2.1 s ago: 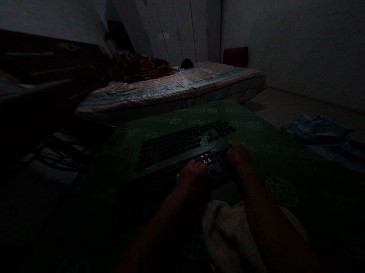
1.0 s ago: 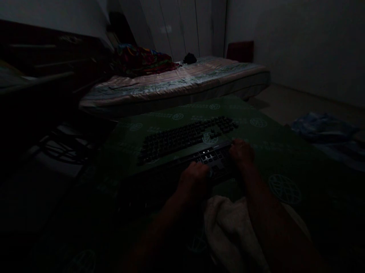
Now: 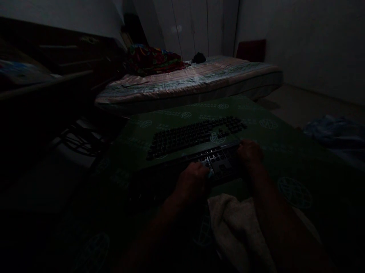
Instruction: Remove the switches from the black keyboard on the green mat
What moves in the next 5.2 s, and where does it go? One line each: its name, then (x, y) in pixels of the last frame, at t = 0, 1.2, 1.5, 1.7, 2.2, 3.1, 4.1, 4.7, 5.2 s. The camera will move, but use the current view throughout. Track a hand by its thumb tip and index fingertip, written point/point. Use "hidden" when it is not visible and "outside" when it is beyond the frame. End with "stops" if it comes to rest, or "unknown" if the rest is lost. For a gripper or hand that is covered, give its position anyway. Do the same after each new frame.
small blue cleaning cloth: (209, 172) (182, 173) (186, 175) (188, 175) (188, 181) (194, 185) hidden hidden hidden
left hand: (199, 178)/(206, 176) (186, 171)/(188, 170) (185, 179)/(188, 177) (185, 180)/(188, 178) (184, 191)/(190, 180) (190, 192)/(192, 186) (193, 184)/(196, 183) (192, 179)/(195, 177) (194, 179)/(197, 180)

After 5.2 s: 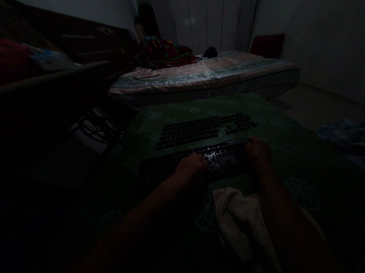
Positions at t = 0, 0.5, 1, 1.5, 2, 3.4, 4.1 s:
small blue cleaning cloth: hidden hidden hidden (190, 167) hidden (167, 183) (161, 183)
left hand: (200, 170)/(203, 172) (203, 172)/(204, 173) (205, 176)/(209, 178) (217, 176)/(215, 177) (213, 168)/(218, 168) (164, 188)/(169, 182) (160, 186)/(163, 180)
right hand: (249, 145)/(246, 145) (249, 145)/(247, 144) (249, 144)/(247, 144) (249, 144)/(247, 145) (250, 144)/(247, 145) (254, 146)/(253, 145) (255, 145)/(256, 145)

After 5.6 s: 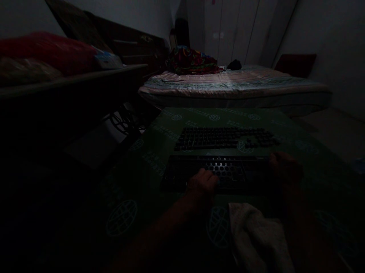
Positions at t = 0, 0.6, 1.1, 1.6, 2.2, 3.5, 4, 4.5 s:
left hand: (211, 185)/(215, 184) (214, 186)/(217, 187) (219, 183)/(222, 184) (219, 184)/(222, 185) (231, 185)/(231, 186) (211, 182)/(213, 183) (213, 174)/(218, 176) (226, 177)/(229, 176)
right hand: (272, 154)/(271, 157) (272, 155)/(271, 157) (272, 155)/(271, 156) (272, 155)/(270, 156) (270, 156)/(269, 158) (270, 156)/(268, 157) (268, 153)/(264, 153) (273, 155)/(272, 156)

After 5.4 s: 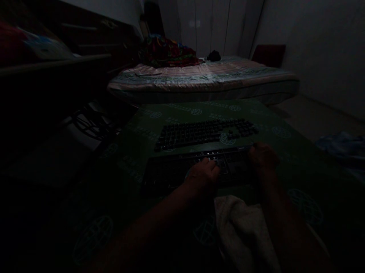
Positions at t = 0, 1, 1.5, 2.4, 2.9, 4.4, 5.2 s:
small blue cleaning cloth: (188, 174) (182, 172) (197, 160) (190, 168) (186, 169) (186, 160) (157, 160)
left hand: (214, 175)/(215, 176) (207, 175)/(208, 176) (194, 171)/(198, 170) (184, 171)/(189, 171) (183, 178)/(187, 173) (185, 166)/(187, 166) (155, 169)/(159, 166)

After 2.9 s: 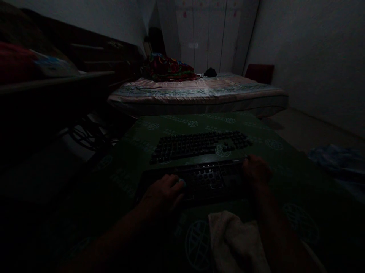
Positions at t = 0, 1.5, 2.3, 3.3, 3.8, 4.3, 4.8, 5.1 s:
small blue cleaning cloth: (182, 183) (182, 173) (153, 173) (150, 168) (164, 167) hidden hidden hidden
left hand: (178, 192)/(183, 187) (181, 180)/(183, 180) (150, 183)/(155, 180) (147, 178)/(151, 176) (161, 177)/(165, 175) (156, 177)/(160, 178) stops

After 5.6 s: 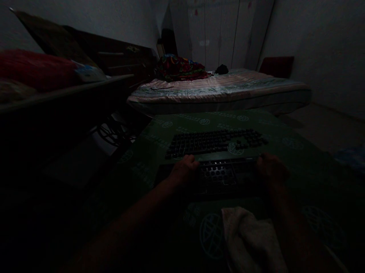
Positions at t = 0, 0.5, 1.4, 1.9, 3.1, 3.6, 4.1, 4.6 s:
small blue cleaning cloth: hidden hidden hidden hidden (200, 160) (191, 161) (190, 164) (188, 167)
left hand: (194, 169)/(196, 169) (163, 171)/(168, 170) (176, 167)/(179, 169) (197, 169)/(200, 169) (196, 170)/(200, 170) (186, 169)/(191, 169) (205, 170)/(208, 169) (182, 176)/(188, 175)

